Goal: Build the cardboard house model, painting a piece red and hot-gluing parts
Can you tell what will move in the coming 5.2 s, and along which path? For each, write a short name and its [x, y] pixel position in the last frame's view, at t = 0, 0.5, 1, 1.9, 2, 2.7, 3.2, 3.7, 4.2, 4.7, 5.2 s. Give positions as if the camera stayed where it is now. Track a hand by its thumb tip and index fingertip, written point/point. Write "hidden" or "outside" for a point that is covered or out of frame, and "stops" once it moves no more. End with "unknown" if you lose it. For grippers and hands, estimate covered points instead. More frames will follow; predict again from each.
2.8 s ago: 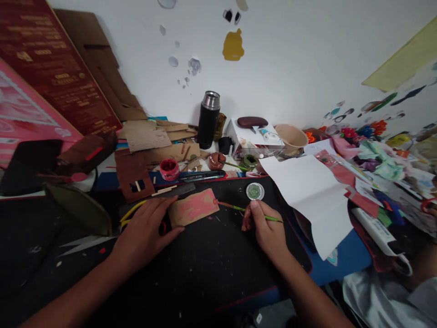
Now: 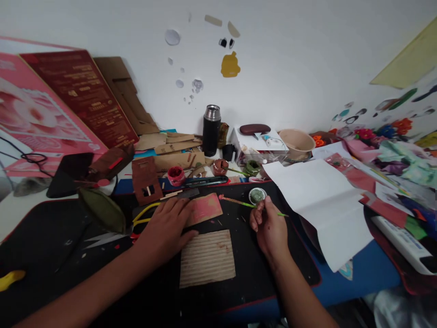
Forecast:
green paintbrush: [251, 206] [252, 205] [252, 205] [251, 205] [249, 207] [246, 214] [246, 215] [243, 215] [240, 217] [240, 206] [243, 207]
red-painted cardboard piece: [199, 210] [206, 233] [208, 251] [206, 211] [207, 211] [204, 213] stops
corrugated cardboard piece: [208, 258] [208, 258] [209, 266] [212, 222] stops
left hand: [194, 226]/[196, 203] [193, 246]/[200, 214] [196, 282]/[203, 236] [196, 225]/[196, 198] [197, 227]/[198, 201] [193, 226]/[196, 201] stops
right hand: [266, 194]/[259, 209] [267, 193]/[260, 209] [266, 193]/[259, 208] [265, 192]/[256, 209] [263, 193]/[254, 210] [250, 203]/[245, 221] [247, 206]/[242, 223] [242, 206]/[237, 223] [240, 207]/[235, 223] [242, 200]/[237, 215] [245, 200]/[240, 215]

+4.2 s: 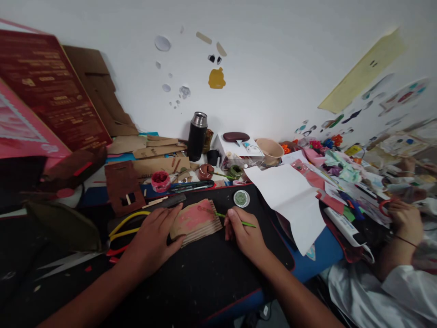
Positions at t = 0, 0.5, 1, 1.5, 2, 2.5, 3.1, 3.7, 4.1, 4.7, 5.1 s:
green paintbrush: [229, 218] [229, 208] [231, 208] [230, 209] [223, 218] [232, 212] [231, 211] [236, 209] [226, 218] [217, 219] [223, 219]
right hand: [229, 208]/[224, 224] [231, 201]/[226, 216] [234, 201]/[228, 216] [231, 202]/[226, 217] [224, 210]/[220, 227] [232, 204]/[226, 220] [233, 204]/[227, 219] [239, 202]/[232, 216] [226, 209]/[220, 226] [220, 213]/[216, 231] [224, 212]/[218, 230]

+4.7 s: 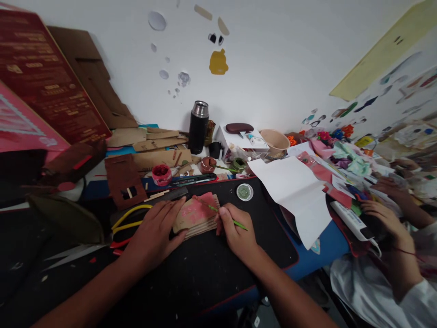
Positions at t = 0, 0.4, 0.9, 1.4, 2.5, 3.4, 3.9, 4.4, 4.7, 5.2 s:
green paintbrush: [220, 213] [225, 214] [226, 214] [226, 214] [227, 230] [236, 228] [244, 221] [244, 223] [238, 217] [240, 216]
right hand: [223, 207]/[218, 226] [226, 207]/[220, 224] [228, 208]/[222, 225] [227, 206]/[221, 224] [232, 222]/[225, 243] [240, 218]/[233, 240] [249, 212]/[244, 231] [248, 213]/[243, 233] [243, 210]/[236, 226] [244, 208]/[236, 225]

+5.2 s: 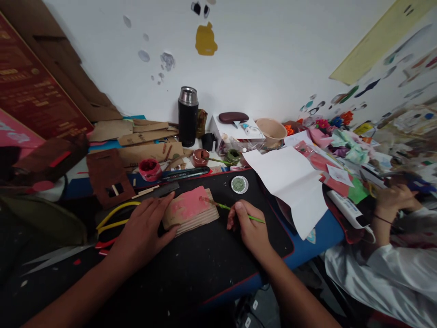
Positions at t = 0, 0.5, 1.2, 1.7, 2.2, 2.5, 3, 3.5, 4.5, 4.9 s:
green paintbrush: [233, 210] [232, 207] [232, 205] [239, 212] [239, 212] [243, 218] [240, 219] [243, 219] [245, 217] [240, 220]
right hand: [237, 202]/[230, 219] [237, 200]/[230, 216] [235, 197]/[229, 215] [243, 202]/[238, 222] [242, 204]/[238, 224] [245, 209]/[241, 230] [242, 211]/[237, 233] [246, 209]/[241, 231] [250, 209]/[243, 230] [242, 213]/[238, 233]

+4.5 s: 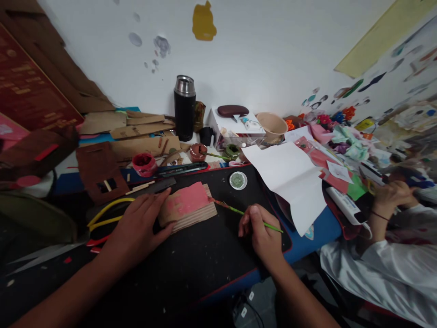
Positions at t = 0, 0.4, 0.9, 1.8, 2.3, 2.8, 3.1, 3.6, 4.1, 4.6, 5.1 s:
green paintbrush: [244, 214] [238, 218] [238, 216] [238, 220] [240, 219] [233, 223] [221, 228] [229, 224] [231, 222] [223, 215] [229, 211]
right hand: [249, 206]/[241, 228] [240, 211]/[236, 231] [240, 211]/[235, 231] [240, 214]/[235, 235] [242, 212]/[237, 234] [234, 215]/[229, 236] [224, 221]/[220, 244] [231, 216]/[228, 239] [233, 214]/[229, 237] [223, 208]/[219, 230] [231, 204]/[226, 225]

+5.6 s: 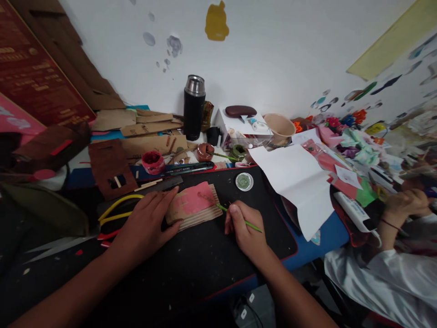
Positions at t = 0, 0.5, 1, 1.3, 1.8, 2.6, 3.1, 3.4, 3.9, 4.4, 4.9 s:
green paintbrush: [229, 211] [232, 211] [231, 212] [241, 208] [245, 209] [246, 211] [231, 216] [230, 202] [225, 212] [216, 207] [219, 203]
right hand: [231, 205]/[226, 225] [235, 204]/[231, 225] [237, 204]/[232, 225] [245, 198]/[240, 218] [250, 199]/[244, 220] [250, 201]/[246, 223] [233, 206]/[229, 228] [231, 194]/[226, 215] [226, 204]/[223, 225] [217, 200]/[214, 220] [219, 196]/[217, 215]

